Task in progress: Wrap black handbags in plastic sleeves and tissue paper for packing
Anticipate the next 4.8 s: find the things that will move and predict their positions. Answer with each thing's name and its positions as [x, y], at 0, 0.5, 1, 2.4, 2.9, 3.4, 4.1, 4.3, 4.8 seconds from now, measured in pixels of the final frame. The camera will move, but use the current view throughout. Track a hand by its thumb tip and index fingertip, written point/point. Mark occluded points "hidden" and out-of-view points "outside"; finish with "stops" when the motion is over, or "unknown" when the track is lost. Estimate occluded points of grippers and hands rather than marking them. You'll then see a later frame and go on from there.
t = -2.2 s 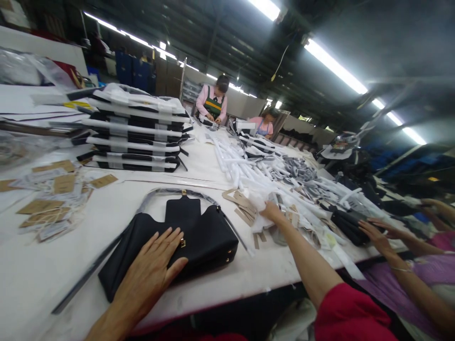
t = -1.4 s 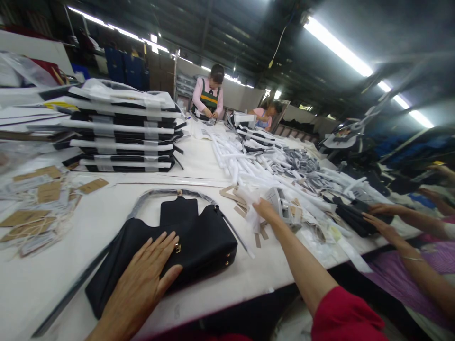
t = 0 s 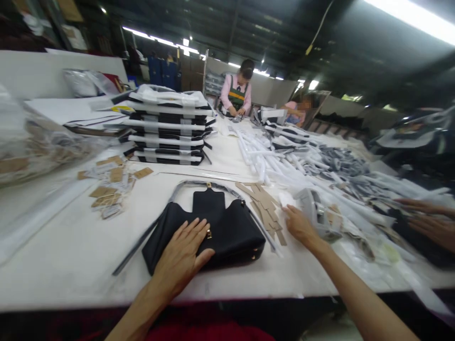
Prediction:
white foam strip: hidden hidden hidden hidden [337, 333] outside [340, 241] [262, 210] [200, 234]
left hand: [210, 252]/[210, 227] [214, 254]/[210, 228] [209, 255]/[219, 236] [194, 246]/[211, 231] [195, 249]/[213, 233] [196, 248]/[214, 233] [213, 254]/[220, 236] [214, 256]/[220, 238] [206, 261]/[210, 252]
right hand: [288, 218]/[280, 209] [215, 263]/[211, 231] [217, 270]/[220, 234] unknown

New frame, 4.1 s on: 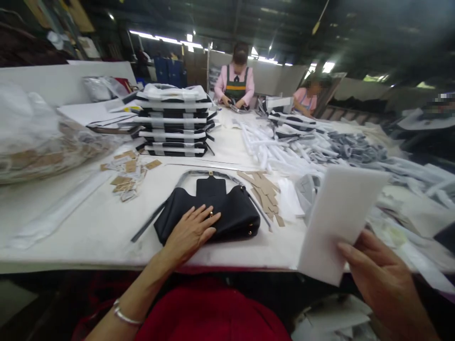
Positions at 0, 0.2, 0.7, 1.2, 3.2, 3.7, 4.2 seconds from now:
white foam strip: [340, 223] [258, 193] [202, 215] [253, 172] [285, 205] stops
left hand: [214, 229]/[220, 215] [214, 231]/[221, 216] [207, 233]/[211, 227] [207, 232]/[213, 216] unknown
right hand: [337, 241]/[338, 223] [259, 205]/[249, 189] [219, 225]/[208, 216] [270, 184]/[267, 175] outside outside outside

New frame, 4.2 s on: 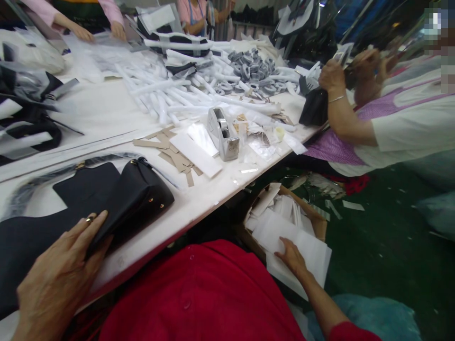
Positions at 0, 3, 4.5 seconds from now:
large white tissue sheet: [290, 244] [57, 232] [60, 219]
left hand: [107, 235]/[103, 212] [114, 241]/[106, 233] [37, 290]/[38, 278]
right hand: [279, 253]/[281, 239] [108, 229]/[70, 241] [130, 235]/[75, 238]

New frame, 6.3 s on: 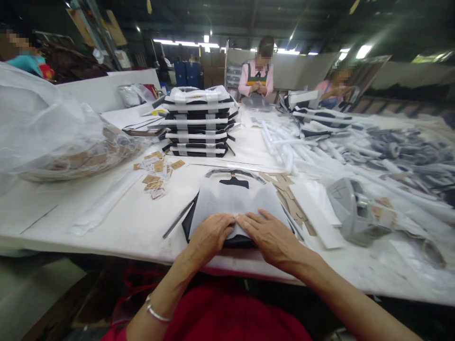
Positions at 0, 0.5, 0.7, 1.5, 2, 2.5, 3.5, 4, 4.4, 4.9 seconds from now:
large white tissue sheet: [238, 207] [238, 207] [237, 206] [236, 206] [236, 207] [236, 209] [228, 208] [236, 211] stops
left hand: [231, 228]/[237, 223] [235, 238]/[239, 220] [236, 240]/[240, 223] [241, 251]/[241, 224] [240, 251]/[239, 224] [237, 252]/[235, 232] [244, 242]/[235, 237] [230, 211]/[231, 210] [237, 212]/[232, 195] [238, 209]/[225, 202]
right hand: [259, 235]/[236, 220] [252, 246]/[238, 219] [249, 248]/[237, 220] [253, 251]/[238, 221] [251, 251]/[238, 223] [244, 248]/[234, 221] [234, 208]/[229, 201] [238, 203]/[235, 200] [235, 208]/[234, 196] [233, 201]/[239, 203]

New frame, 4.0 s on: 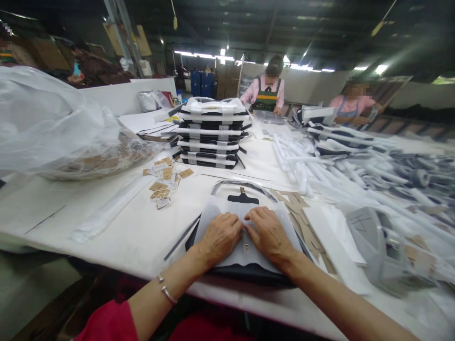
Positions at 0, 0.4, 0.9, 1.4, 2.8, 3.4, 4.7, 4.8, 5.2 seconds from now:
large white tissue sheet: [245, 234] [244, 234] [244, 237] [244, 236] [245, 237] [245, 235] [240, 245] stops
left hand: [239, 233]/[240, 231] [246, 235]/[241, 214] [247, 231]/[233, 221] [241, 221]/[229, 218] [234, 215]/[227, 202] [223, 220]/[232, 218] [252, 289]/[257, 272] [248, 281]/[256, 271] [242, 277]/[247, 271]
right hand: [249, 224]/[246, 221] [243, 229]/[243, 214] [242, 221]/[248, 223] [247, 217]/[259, 220] [261, 216]/[260, 214] [253, 224]/[250, 220] [256, 251]/[248, 249] [256, 256]/[246, 253] [252, 259]/[242, 246]

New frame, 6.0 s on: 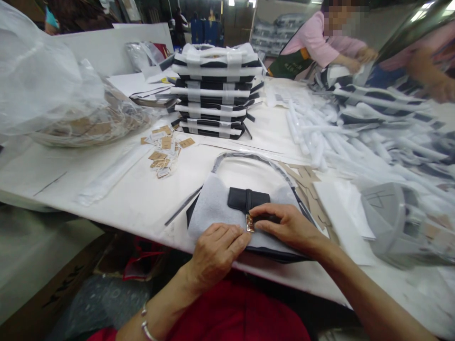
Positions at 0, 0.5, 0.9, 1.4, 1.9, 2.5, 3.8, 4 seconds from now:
large white tissue sheet: [241, 216] [241, 216] [241, 216] [241, 216] [244, 205] [245, 205] [246, 221] [246, 221]
left hand: [242, 243]/[252, 236] [244, 231]/[248, 239] [250, 229]/[248, 231] [247, 220]/[247, 221] [249, 234]/[249, 235] [254, 217]/[254, 216] [251, 195]/[252, 208] [256, 207]/[251, 210]
right hand: [258, 224]/[249, 219] [257, 223]/[249, 217] [260, 220]/[255, 216] [260, 213]/[255, 206] [250, 220]/[246, 222] [259, 215]/[253, 220] [258, 205]/[247, 198] [260, 205]/[250, 201]

